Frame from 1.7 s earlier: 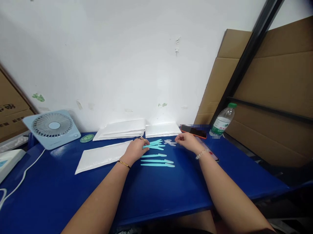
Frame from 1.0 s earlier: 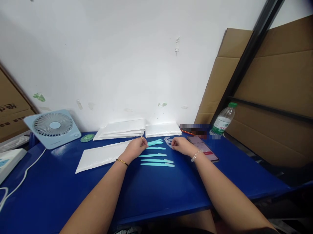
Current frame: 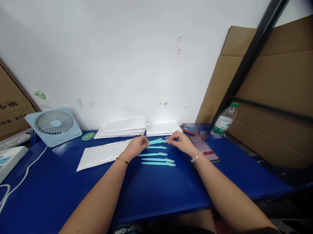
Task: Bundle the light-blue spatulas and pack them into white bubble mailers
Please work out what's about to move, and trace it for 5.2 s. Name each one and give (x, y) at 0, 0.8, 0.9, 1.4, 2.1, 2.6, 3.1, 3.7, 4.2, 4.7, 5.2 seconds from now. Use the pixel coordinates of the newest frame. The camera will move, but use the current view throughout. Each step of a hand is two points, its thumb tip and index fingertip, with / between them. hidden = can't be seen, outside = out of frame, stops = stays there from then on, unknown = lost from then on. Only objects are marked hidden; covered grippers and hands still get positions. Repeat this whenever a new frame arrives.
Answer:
left hand: (150, 145)/(148, 145) (149, 148)/(148, 149) (149, 147)/(147, 149) (148, 144)/(147, 145) (148, 146)/(147, 146) (150, 143)/(148, 145) (151, 143)/(148, 144) (148, 142)/(148, 140) (146, 142)/(146, 144) (146, 137)/(145, 141) (147, 137)/(145, 141)
right hand: (168, 141)/(169, 142) (171, 141)/(171, 143) (171, 141)/(171, 143) (168, 141)/(166, 141) (169, 145)/(169, 146) (171, 133)/(172, 132) (169, 134)/(170, 134) (174, 136)/(173, 136) (171, 139)/(171, 139) (171, 135)/(172, 134) (169, 137)/(169, 136)

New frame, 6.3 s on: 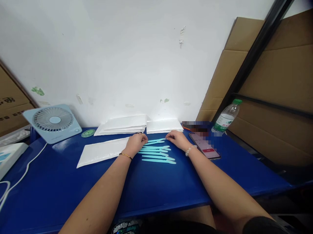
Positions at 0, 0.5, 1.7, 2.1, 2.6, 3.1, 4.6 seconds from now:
bundle of light-blue spatulas: (157, 151) (157, 151) (178, 155) (182, 149) (173, 145) (170, 141) (210, 95)
white bubble mailer: (105, 151) (105, 151) (105, 151) (106, 152) (123, 132) (134, 153) (154, 138)
left hand: (146, 141)/(146, 142) (152, 147)/(150, 140) (175, 176)/(173, 149) (126, 153)/(127, 143) (111, 124)/(110, 118) (115, 143)/(94, 140) (161, 140)/(160, 116)
right hand: (169, 139)/(167, 139) (162, 148)/(159, 137) (167, 149)/(166, 153) (173, 144)/(172, 146) (161, 141)/(164, 136) (166, 150)/(168, 151) (204, 75)/(204, 86)

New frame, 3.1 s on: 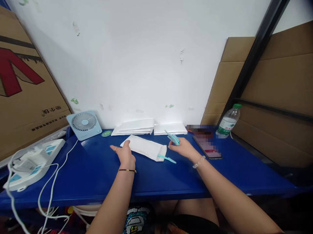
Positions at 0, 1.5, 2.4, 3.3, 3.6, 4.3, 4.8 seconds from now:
bundle of light-blue spatulas: (173, 138) (197, 102) (172, 97) (175, 93) (162, 110) hidden hidden
white bubble mailer: (144, 148) (159, 132) (154, 137) (156, 136) (155, 138) (155, 137) (166, 135)
left hand: (129, 140)/(114, 137) (165, 137)/(164, 118) (164, 132)/(160, 120) (166, 132)/(156, 117) (164, 130)/(156, 118) (156, 130)/(159, 126) (163, 138)/(163, 134)
right hand: (170, 146)/(172, 147) (194, 88)/(195, 95) (162, 93)/(166, 95) (164, 90)/(166, 96) (152, 108)/(155, 111) (156, 116)/(154, 108) (170, 118)/(174, 119)

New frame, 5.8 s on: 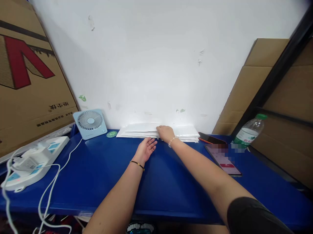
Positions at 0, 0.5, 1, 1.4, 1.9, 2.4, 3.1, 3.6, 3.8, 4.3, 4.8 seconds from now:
white bubble mailer: (140, 128) (154, 144) (157, 135) (137, 119) (127, 153) stops
bundle of light-blue spatulas: hidden hidden (179, 158) (168, 159) (173, 163) (180, 161) (178, 157) stops
left hand: (151, 138)/(151, 139) (148, 134)/(147, 133) (154, 122)/(146, 117) (145, 110)/(135, 100) (152, 150)/(148, 136) (172, 157)/(170, 156) (166, 148)/(165, 148) (168, 154)/(165, 154) (165, 150)/(162, 151) (170, 151)/(166, 152) (168, 148)/(166, 149)
right hand: (161, 132)/(158, 128) (179, 158)/(172, 150) (172, 165)/(170, 146) (172, 162)/(167, 151) (180, 159)/(174, 151) (181, 156)/(180, 155) (185, 147)/(185, 148) (180, 156)/(182, 155) (183, 149)/(185, 149) (186, 159)/(186, 158) (181, 150)/(182, 151)

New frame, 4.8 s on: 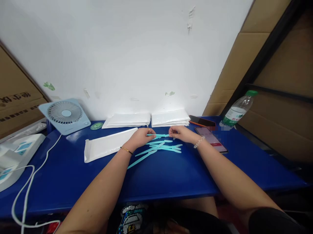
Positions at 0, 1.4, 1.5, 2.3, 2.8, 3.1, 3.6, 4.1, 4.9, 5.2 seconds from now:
left hand: (156, 135)/(154, 137) (156, 146)/(153, 146) (156, 147)/(152, 147) (162, 144)/(160, 143) (153, 137)/(153, 140) (155, 138)/(155, 138) (158, 141)/(156, 143) (154, 141)/(154, 140) (154, 138)/(153, 141) (149, 153)/(145, 149)
right hand: (170, 136)/(171, 136) (164, 145)/(163, 144) (163, 145)/(164, 144) (179, 148)/(179, 145) (173, 138)/(176, 137) (175, 144)/(176, 142) (174, 140)/(174, 141) (175, 146)/(176, 144) (173, 138)/(174, 139) (174, 135)/(174, 136)

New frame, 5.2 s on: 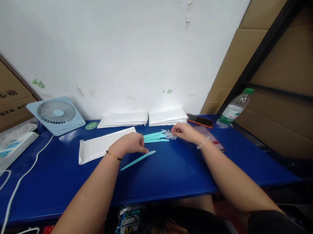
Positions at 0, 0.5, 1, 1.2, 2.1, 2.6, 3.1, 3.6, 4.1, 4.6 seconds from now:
left hand: (147, 153)/(143, 148) (150, 146)/(149, 147) (149, 130)/(151, 135) (151, 133)/(150, 138) (159, 144)/(157, 147) (153, 142)/(152, 143) (152, 142)/(151, 145) (153, 139)/(152, 140) (154, 138)/(152, 140) (156, 145)/(153, 147)
right hand: (172, 134)/(172, 134) (163, 144)/(163, 144) (171, 129)/(169, 128) (171, 128)/(171, 129) (171, 132)/(169, 133) (178, 137)/(177, 138) (174, 132)/(175, 129) (172, 129)/(175, 131) (173, 130)/(175, 129) (170, 139)/(170, 138)

